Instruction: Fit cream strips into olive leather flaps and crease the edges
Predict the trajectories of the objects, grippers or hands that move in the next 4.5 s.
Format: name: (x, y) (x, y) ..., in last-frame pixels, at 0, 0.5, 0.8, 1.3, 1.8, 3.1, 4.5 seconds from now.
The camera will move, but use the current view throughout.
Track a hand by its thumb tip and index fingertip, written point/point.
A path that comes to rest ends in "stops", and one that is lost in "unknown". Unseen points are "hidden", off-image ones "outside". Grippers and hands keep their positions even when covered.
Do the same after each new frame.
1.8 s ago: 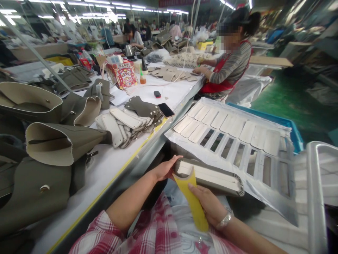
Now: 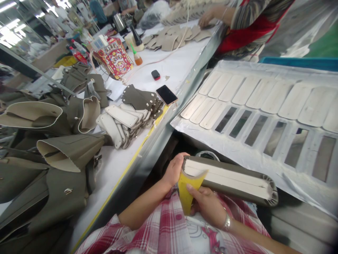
yellow plastic scraper: (187, 189) (184, 199) (191, 195) (253, 215) (311, 196) (185, 174) (181, 169)
olive leather bag body with cream bottom: (228, 181) (228, 186) (229, 184) (216, 184) (216, 183) (191, 182) (188, 178)
left hand: (181, 155)/(190, 157) (205, 170)/(199, 161) (211, 166)/(202, 157) (173, 157)/(185, 155) (183, 177)/(183, 159) (174, 177)/(178, 159) (174, 175)/(177, 157)
right hand: (185, 187)/(186, 198) (184, 189)/(182, 192) (189, 186)/(187, 193) (262, 214)/(247, 209) (326, 195)/(318, 190) (192, 185)/(190, 179) (189, 183)/(186, 172)

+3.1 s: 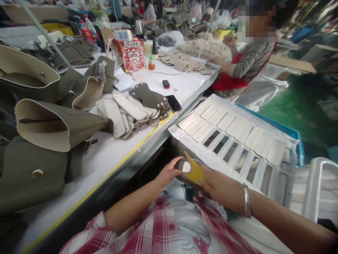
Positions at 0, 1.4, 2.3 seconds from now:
olive leather bag body with cream bottom: (194, 179) (192, 176) (211, 176)
right hand: (201, 179)/(198, 175) (199, 178)/(194, 169) (205, 183)/(196, 172)

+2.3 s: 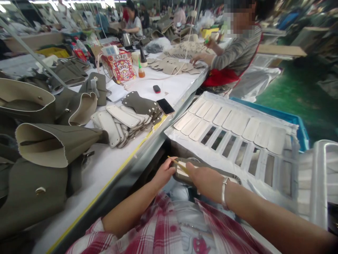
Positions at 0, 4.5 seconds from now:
yellow plastic scraper: (182, 167) (259, 188)
olive leather bag body with cream bottom: (203, 173) (210, 170)
left hand: (175, 169)/(178, 158) (162, 165)/(161, 170)
right hand: (197, 181)/(189, 171) (283, 194)/(258, 174)

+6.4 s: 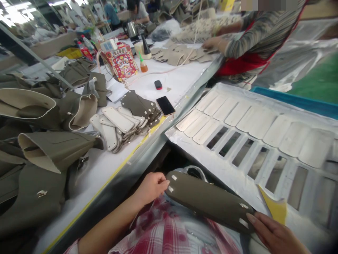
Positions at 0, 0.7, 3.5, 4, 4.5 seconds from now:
olive leather bag body with cream bottom: (209, 202) (210, 204) (208, 204) (205, 203) (197, 200)
olive oval leather panel with metal studs: (210, 200) (213, 202) (209, 201) (205, 200) (197, 197)
left hand: (168, 181)/(164, 189) (215, 211)/(222, 191) (172, 181)/(165, 186) (169, 180)/(162, 184) (169, 183)/(160, 181)

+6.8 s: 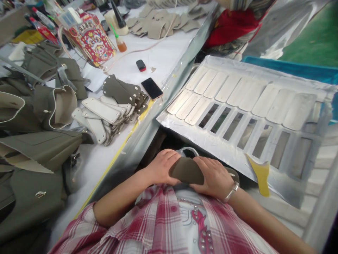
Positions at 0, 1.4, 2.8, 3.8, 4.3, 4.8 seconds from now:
olive leather bag body with cream bottom: (187, 174) (201, 176) (202, 176) (201, 177) (200, 176) (194, 179)
olive oval leather panel with metal studs: (187, 171) (201, 173) (202, 174) (201, 175) (200, 173) (194, 176)
left hand: (178, 183)/(182, 158) (224, 194)/(225, 168) (240, 198)/(240, 171) (214, 202)/(219, 174) (173, 191)/(177, 170) (159, 164)/(161, 154)
right hand: (193, 183)/(192, 160) (236, 198)/(233, 169) (242, 183)/(234, 172) (236, 181)/(229, 170) (233, 180)/(227, 170) (185, 184)/(178, 168)

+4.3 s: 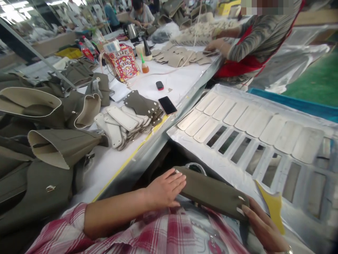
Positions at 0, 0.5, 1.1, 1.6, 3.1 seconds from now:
olive leather bag body with cream bottom: (210, 195) (206, 197) (206, 194) (203, 195) (208, 199)
olive oval leather panel with metal studs: (210, 193) (206, 193) (206, 191) (203, 192) (209, 195)
left hand: (183, 207)/(188, 185) (171, 176)/(173, 166) (173, 178)/(177, 168) (191, 187)/(196, 175) (214, 213)/(223, 184)
right hand: (244, 205)/(238, 194) (196, 201)/(190, 183) (210, 212)/(203, 189) (220, 204)/(214, 190) (240, 203)/(228, 206)

